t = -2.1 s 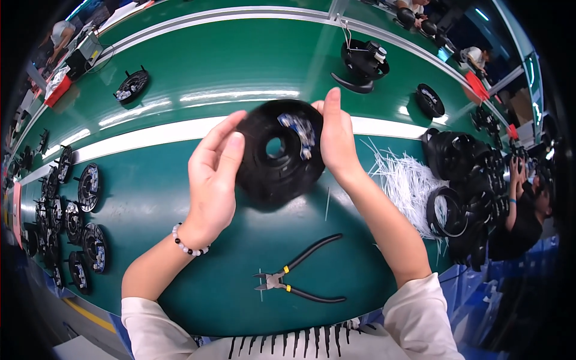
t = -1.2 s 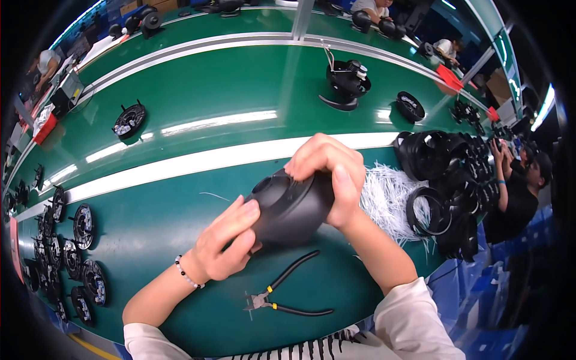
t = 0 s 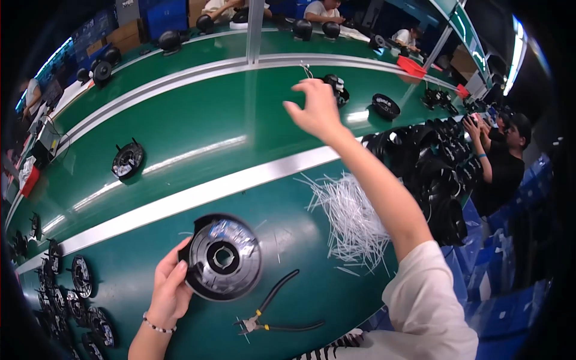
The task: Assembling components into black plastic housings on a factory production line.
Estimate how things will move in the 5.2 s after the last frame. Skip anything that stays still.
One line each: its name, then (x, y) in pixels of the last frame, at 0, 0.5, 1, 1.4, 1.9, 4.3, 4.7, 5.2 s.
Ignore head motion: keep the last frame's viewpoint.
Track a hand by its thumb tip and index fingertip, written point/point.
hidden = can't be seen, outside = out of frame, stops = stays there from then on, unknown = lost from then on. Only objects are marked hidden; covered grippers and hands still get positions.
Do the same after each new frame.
black round cover with blue circuit board: (224, 257) (192, 265) (133, 281) (124, 290) stops
black plastic housing ring: (221, 256) (191, 264) (131, 280) (122, 289) stops
black and yellow cutting pliers: (262, 320) (262, 320) (262, 320) (268, 314) (273, 270) (328, 275) (281, 300) (276, 313)
black housing with motor and wires: (334, 91) (323, 103) (218, 207) (223, 210) (215, 208) (149, 157) stops
black round cover with blue circuit board: (128, 160) (128, 160) (128, 160) (128, 160) (128, 160) (192, 156) (101, 228) (102, 258)
left hand: (185, 260)/(193, 238) (156, 270)/(161, 252) (101, 279)/(105, 265) (102, 282)/(86, 265) (190, 217)/(184, 211) (193, 183)/(184, 175) (109, 247)/(100, 238) (129, 274)/(113, 253)
right hand: (289, 104)/(298, 91) (330, 100)/(331, 94) (229, 251)/(227, 247) (312, 331)/(273, 295) (312, 294)/(288, 260) (336, 303)/(322, 262) (314, 312)/(289, 286) (232, 318)/(205, 286)

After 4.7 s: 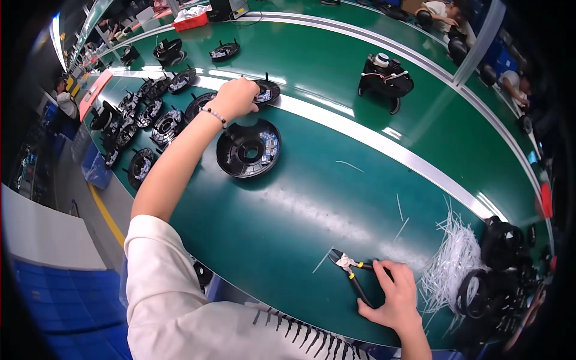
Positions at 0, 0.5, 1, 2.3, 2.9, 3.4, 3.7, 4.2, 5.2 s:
black round cover with blue circuit board: (249, 149) (250, 151) (325, 183) (370, 160) (403, 140) (399, 141) (401, 143) (407, 174) (414, 191)
black plastic housing ring: (248, 148) (248, 149) (325, 185) (372, 159) (404, 141) (395, 150) (394, 143) (409, 163) (417, 179)
black round cover with blue circuit board: (261, 92) (250, 111) stops
left hand: (253, 111)/(251, 99) (259, 142)/(258, 117) (327, 168)/(320, 148) (340, 120)/(377, 138) (377, 144)/(370, 140) (382, 145)/(377, 143) (383, 160)/(373, 136) (371, 173)/(395, 136) (375, 192)/(389, 157)
right hand: (365, 302)/(378, 264) (331, 247)/(342, 205) (312, 215)/(337, 137) (343, 199)/(374, 134) (437, 139)/(410, 131) (411, 152)/(394, 154) (400, 166)/(395, 155) (414, 188)/(425, 158) (418, 204)/(438, 173)

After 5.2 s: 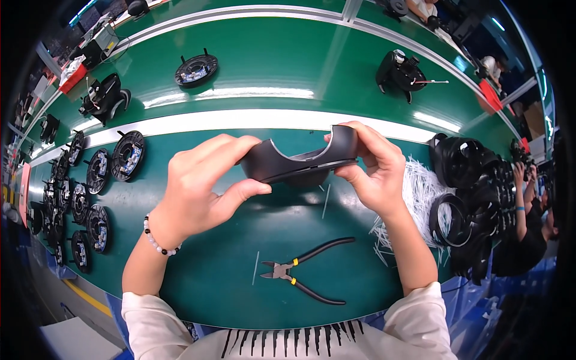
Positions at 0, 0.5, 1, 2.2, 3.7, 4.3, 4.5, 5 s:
black round cover with blue circuit board: (301, 171) (302, 145) (310, 160) (281, 184) (240, 158) (235, 150) (234, 154) (217, 181)
black plastic housing ring: (300, 155) (305, 141) (313, 162) (281, 186) (240, 160) (237, 151) (238, 157) (265, 183)
left hand: (264, 186)/(258, 142) (251, 167)/(251, 153) (274, 217)/(288, 228) (202, 116)/(259, 118) (179, 116)/(249, 104) (168, 117)/(230, 99) (165, 120)/(225, 93) (187, 145)/(230, 134)
right hand: (328, 173)/(340, 126) (344, 159)/(363, 121) (359, 158)/(385, 140) (289, 156)/(264, 125) (229, 212)/(270, 96) (223, 207)/(261, 84) (229, 222)/(269, 81) (266, 237)/(283, 124)

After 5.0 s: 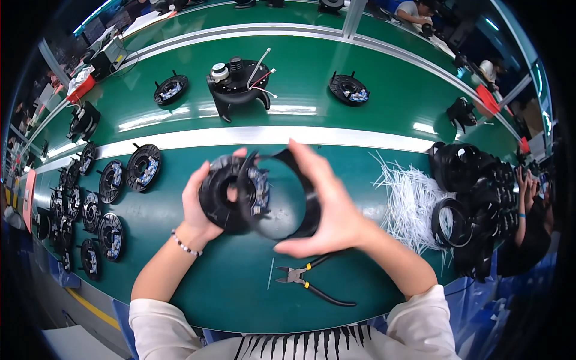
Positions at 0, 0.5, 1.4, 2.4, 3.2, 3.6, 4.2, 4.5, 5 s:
black round cover with blue circuit board: (232, 193) (229, 220) stops
black plastic housing ring: (280, 193) (279, 207) (291, 221) stops
black and yellow cutting pliers: (308, 275) (308, 275) (422, 217) (379, 26) (378, 82) (406, 100) (314, 36) (343, 63) (349, 49)
black round cover with blue circuit board: (348, 89) (348, 89) (366, 123) (176, 192) (174, 189) (179, 189) (167, 199) (162, 204) (162, 204)
black round cover with blue circuit board: (171, 89) (171, 89) (171, 89) (171, 89) (171, 89) (171, 89) (171, 89) (171, 89) (283, 94)
left hand: (207, 159)/(246, 149) (153, 166)/(157, 148) (347, 135)/(366, 118) (176, 226)/(172, 197) (189, 207)/(182, 177) (193, 212)/(189, 185) (276, 93)/(281, 76) (261, 121)/(257, 118) (300, 112)/(300, 104)
right hand: (283, 242)/(297, 140) (285, 256)/(282, 179) (432, 259)/(428, 205) (418, 37)/(386, 15) (412, 81)/(388, 71) (435, 114)/(431, 105) (366, 67)/(344, 22) (380, 90)/(365, 47) (391, 84)/(370, 34)

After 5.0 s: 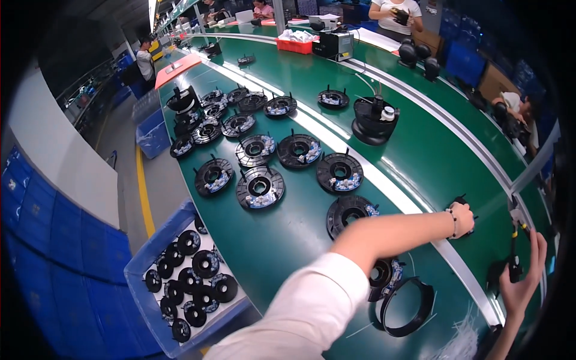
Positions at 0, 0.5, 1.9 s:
black and yellow cutting pliers: (519, 229) (478, 174) (491, 122)
black round cover with blue circuit board: (464, 217) (390, 214) (390, 214)
left hand: (453, 232)/(457, 225) (372, 91)/(377, 90) (431, 115)/(432, 110)
right hand: (518, 266)/(534, 227) (481, 213)/(493, 174) (498, 162)/(500, 138)

